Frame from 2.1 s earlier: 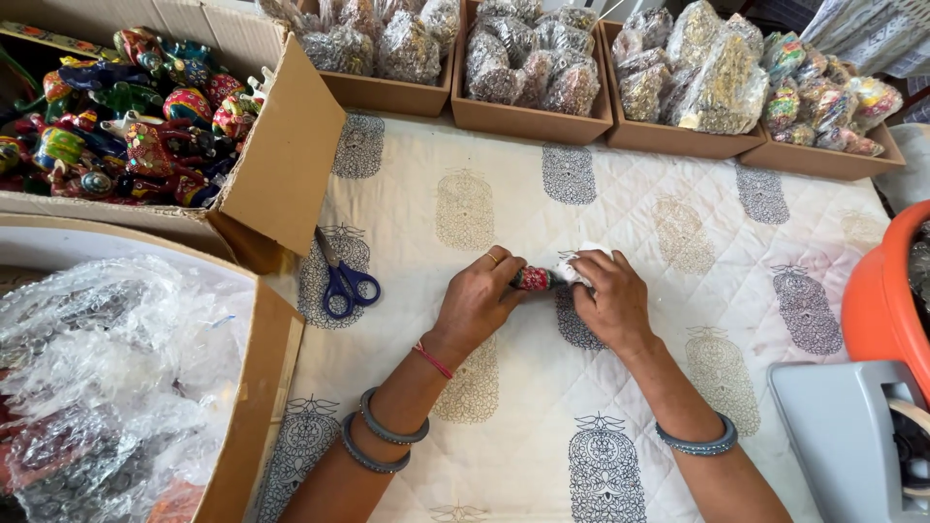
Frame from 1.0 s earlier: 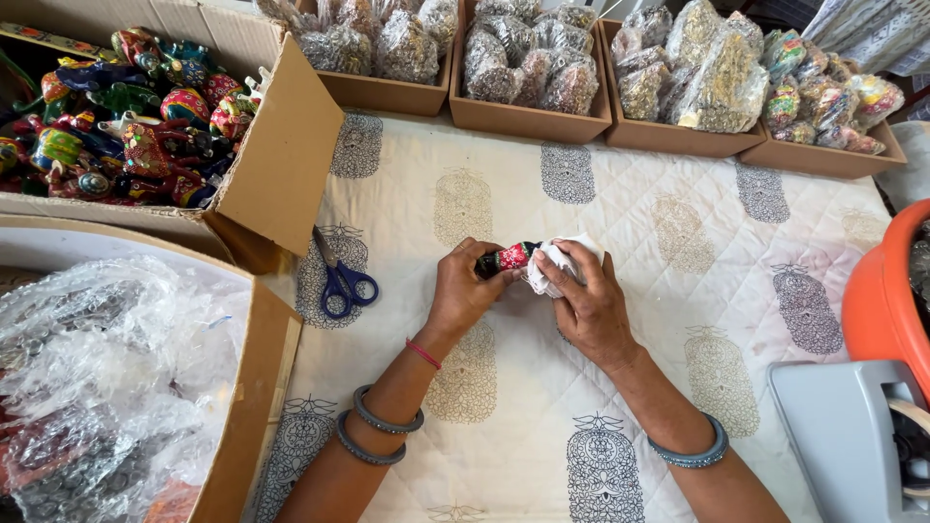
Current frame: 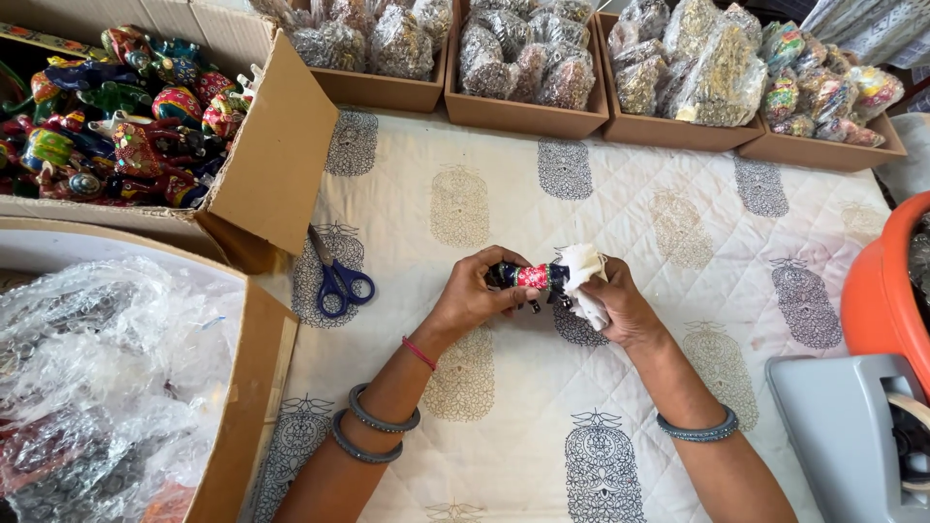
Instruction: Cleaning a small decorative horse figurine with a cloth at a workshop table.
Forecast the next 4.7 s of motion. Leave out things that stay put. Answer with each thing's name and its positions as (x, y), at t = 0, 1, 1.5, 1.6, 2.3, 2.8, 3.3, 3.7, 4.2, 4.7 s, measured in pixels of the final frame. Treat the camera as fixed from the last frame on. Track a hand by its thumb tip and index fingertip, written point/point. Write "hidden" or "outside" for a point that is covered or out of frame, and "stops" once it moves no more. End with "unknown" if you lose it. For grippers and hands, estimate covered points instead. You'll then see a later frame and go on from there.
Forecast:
small dark horse figurine with red saddle: (532, 278) (531, 269) (517, 251) (513, 249) (510, 263) stops
white cleaning cloth: (584, 276) (570, 263) (545, 270) (547, 269) (549, 262) (545, 271) (544, 265) (568, 260) (566, 270) (556, 266)
left hand: (535, 293)/(526, 270) (525, 284)/(517, 257) (506, 255)/(507, 252) (501, 252)/(503, 247) (506, 253)/(498, 250) (501, 251)/(497, 253) (503, 254)/(499, 248) (515, 263)/(508, 249) (519, 265)/(509, 246) (524, 269)/(511, 247)
right hand: (582, 278)/(566, 270) (571, 263)/(565, 255) (552, 287)/(556, 253) (551, 285)/(556, 254) (556, 289)/(533, 273) (554, 295)/(527, 286) (556, 291)/(530, 267) (575, 276)/(565, 255) (577, 281)/(562, 266) (559, 287)/(539, 272)

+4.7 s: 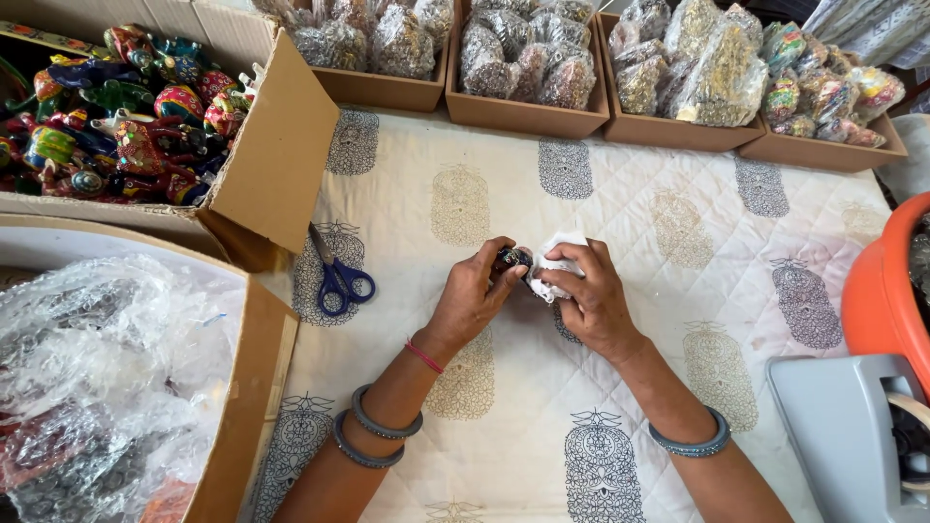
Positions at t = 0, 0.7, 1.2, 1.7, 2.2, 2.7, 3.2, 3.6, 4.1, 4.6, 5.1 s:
small dark horse figurine with red saddle: (514, 261) (520, 266) (532, 261) (521, 262) (520, 263) (529, 272) (538, 280) (537, 268) (516, 254) (541, 275) (541, 270)
white cleaning cloth: (557, 266) (578, 262) (576, 271) (562, 261) (542, 282) (556, 275) (570, 274) (572, 274) (543, 274) (583, 254) (574, 252)
left hand: (524, 269)/(512, 247) (520, 267)/(501, 257) (529, 274)/(518, 240) (521, 279)/(518, 248) (516, 283)/(523, 248) (525, 286)/(529, 252) (533, 294)/(543, 258) (535, 287)/(534, 249) (513, 274)/(511, 243) (532, 291)/(540, 251) (532, 287)/(537, 258)
right hand: (559, 287)/(540, 272) (583, 278)/(570, 263) (553, 274)/(567, 257) (562, 280)/(567, 233) (548, 302)/(533, 258) (553, 293)/(555, 250) (564, 283)/(558, 259) (569, 290)/(569, 248) (554, 292)/(538, 252) (584, 274)/(570, 249) (573, 277)/(567, 243)

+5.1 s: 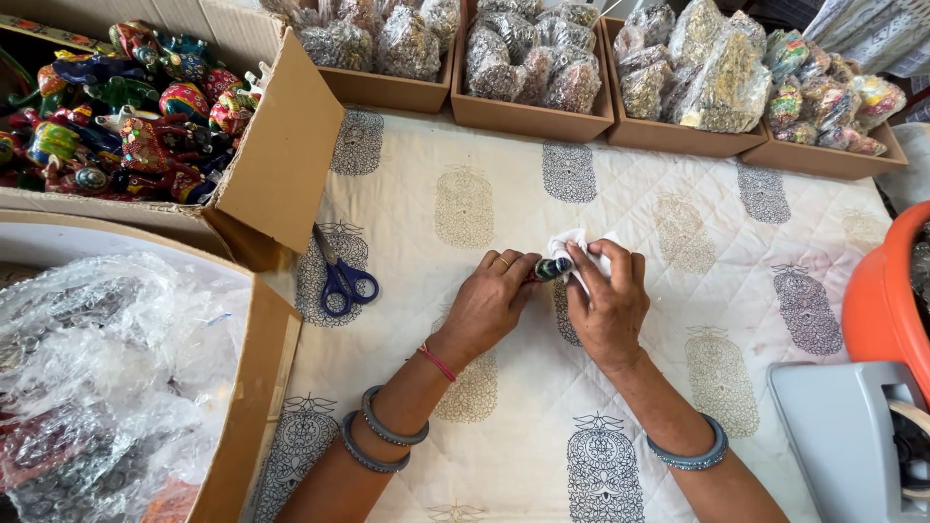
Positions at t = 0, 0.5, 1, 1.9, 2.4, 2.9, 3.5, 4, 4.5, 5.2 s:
small dark horse figurine with red saddle: (543, 270) (534, 267) (529, 283) (527, 285) (533, 288) (532, 287) (525, 284) (531, 285) (529, 285) (524, 279)
white cleaning cloth: (577, 253) (569, 272) (581, 257) (564, 258) (590, 252) (563, 273) (556, 278) (571, 261) (585, 252) (573, 261)
left hand: (534, 288)/(539, 258) (528, 284)/(525, 259) (522, 296)/(517, 274) (521, 297)/(520, 277) (523, 300)/(531, 272) (520, 299)/(525, 271) (518, 299)/(526, 269) (522, 298)/(528, 269) (520, 299)/(525, 266) (520, 295)/(515, 265)
right hand: (576, 278)/(571, 244) (564, 289)/(568, 267) (593, 273)/(581, 252) (577, 287)/(549, 279) (592, 273)/(578, 256) (580, 291)/(559, 279) (580, 300)/(548, 289) (583, 285)/(555, 267) (591, 276)/(567, 250) (586, 280)/(558, 263)

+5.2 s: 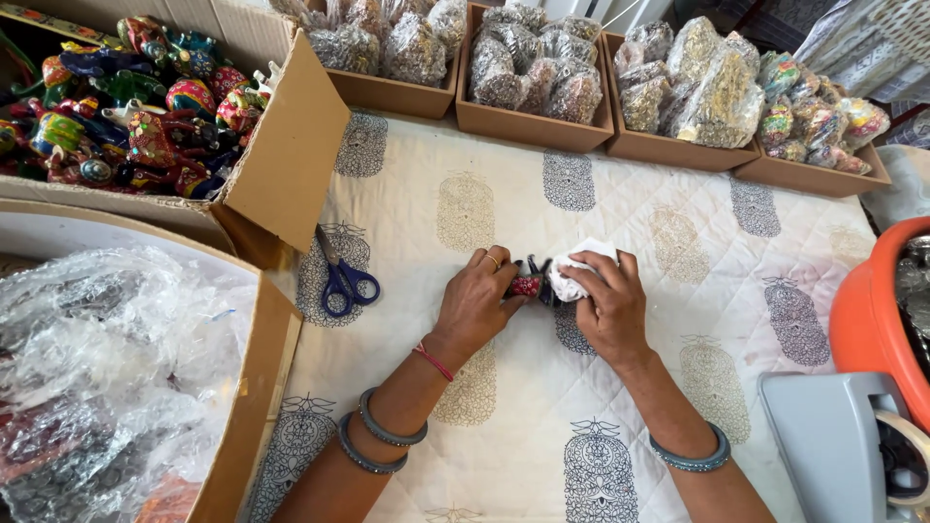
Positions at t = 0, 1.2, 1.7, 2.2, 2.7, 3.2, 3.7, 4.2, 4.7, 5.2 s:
small dark horse figurine with red saddle: (527, 286) (502, 284) (507, 286) (523, 282) (524, 277) (511, 279) (526, 272) (522, 277) (525, 279) (528, 253)
white cleaning cloth: (575, 270) (537, 284) (537, 283) (559, 277) (566, 259) (529, 279) (534, 292) (533, 290) (552, 280) (593, 248)
left hand: (523, 302)/(518, 272) (510, 307)/(515, 259) (518, 315)/(520, 250) stops
right hand: (587, 289)/(560, 271) (543, 309)/(519, 292) (542, 302)/(519, 289) (557, 302)/(548, 273) (560, 290)/(557, 258) (538, 307)/(527, 280) (538, 319)/(527, 286) (543, 312)/(533, 280) (552, 295)/(548, 263) (595, 259)/(602, 229)

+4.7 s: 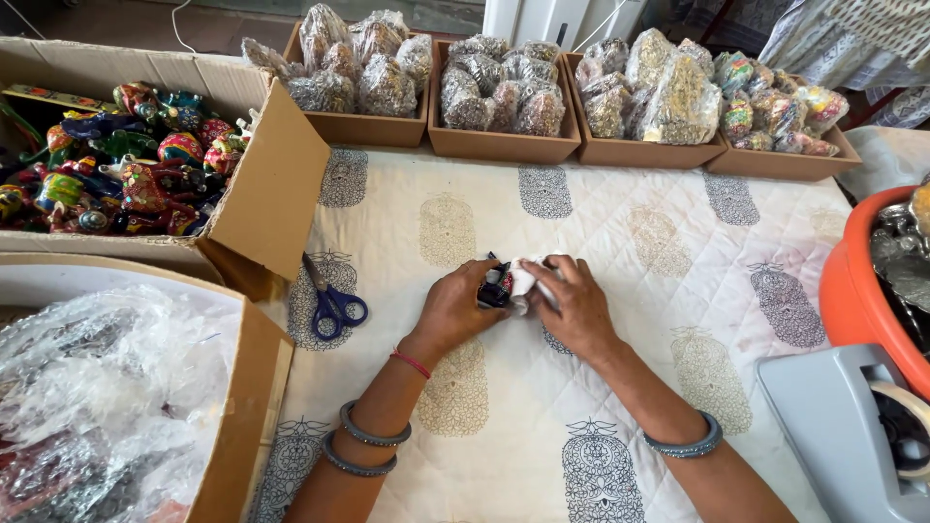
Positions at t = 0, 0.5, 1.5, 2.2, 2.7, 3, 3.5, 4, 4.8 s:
small dark horse figurine with red saddle: (501, 283) (501, 257) (507, 270) (511, 283) (520, 275) (521, 276) (512, 283) (509, 272) (507, 277)
white cleaning cloth: (529, 282) (563, 246) (546, 257) (536, 277) (556, 263) (562, 255) (539, 269) (551, 259) (542, 265)
left hand: (507, 317)/(495, 263) (507, 290)/(495, 258) (493, 290)/(503, 284) (497, 302)/(504, 274) (491, 303)/(501, 276) (492, 302)/(501, 279) (508, 306)/(502, 283) (497, 276)/(506, 283) (508, 292)/(505, 276)
right hand: (531, 296)/(522, 266) (567, 257)/(569, 227) (558, 271)/(552, 235) (549, 295)/(527, 260) (566, 274)/(555, 245) (569, 269)/(560, 238) (549, 291)/(526, 260) (553, 274)/(547, 242) (552, 283)/(537, 255)

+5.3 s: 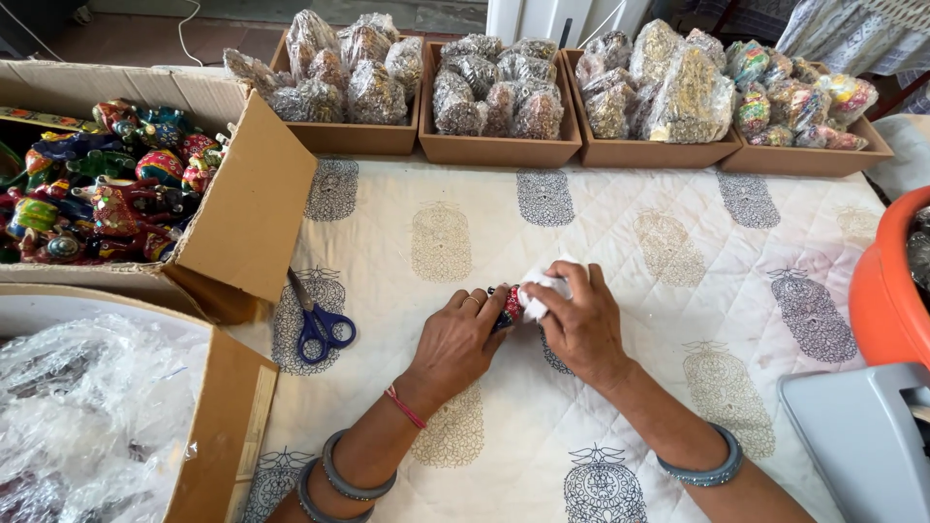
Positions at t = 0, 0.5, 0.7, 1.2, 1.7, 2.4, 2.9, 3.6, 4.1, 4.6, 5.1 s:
small dark horse figurine with red saddle: (511, 304) (494, 284) (498, 285) (498, 286) (497, 283) (501, 289) (492, 278) (490, 274) (499, 281) (507, 280) (504, 294)
white cleaning cloth: (539, 292) (550, 276) (537, 282) (538, 284) (514, 315) (532, 296) (517, 307) (530, 295) (527, 302) (527, 287) (546, 298)
left hand: (509, 331)/(502, 286) (490, 297)/(491, 288) (490, 295)/(497, 289) (489, 293)/(495, 290) (493, 296)/(491, 287) (488, 298)/(497, 288) (488, 293)/(486, 278) (472, 282)/(493, 292) (487, 292)/(497, 283) (495, 297)/(499, 271) (490, 293)/(469, 268)
right hand: (549, 306)/(528, 285) (567, 278)/(557, 250) (541, 299)/(541, 265) (544, 299)/(546, 267) (522, 335)/(506, 317) (545, 301)/(536, 278) (540, 318)/(519, 290) (538, 313)/(522, 290) (536, 323)/(512, 299) (499, 335)/(518, 264) (530, 302)/(527, 278)

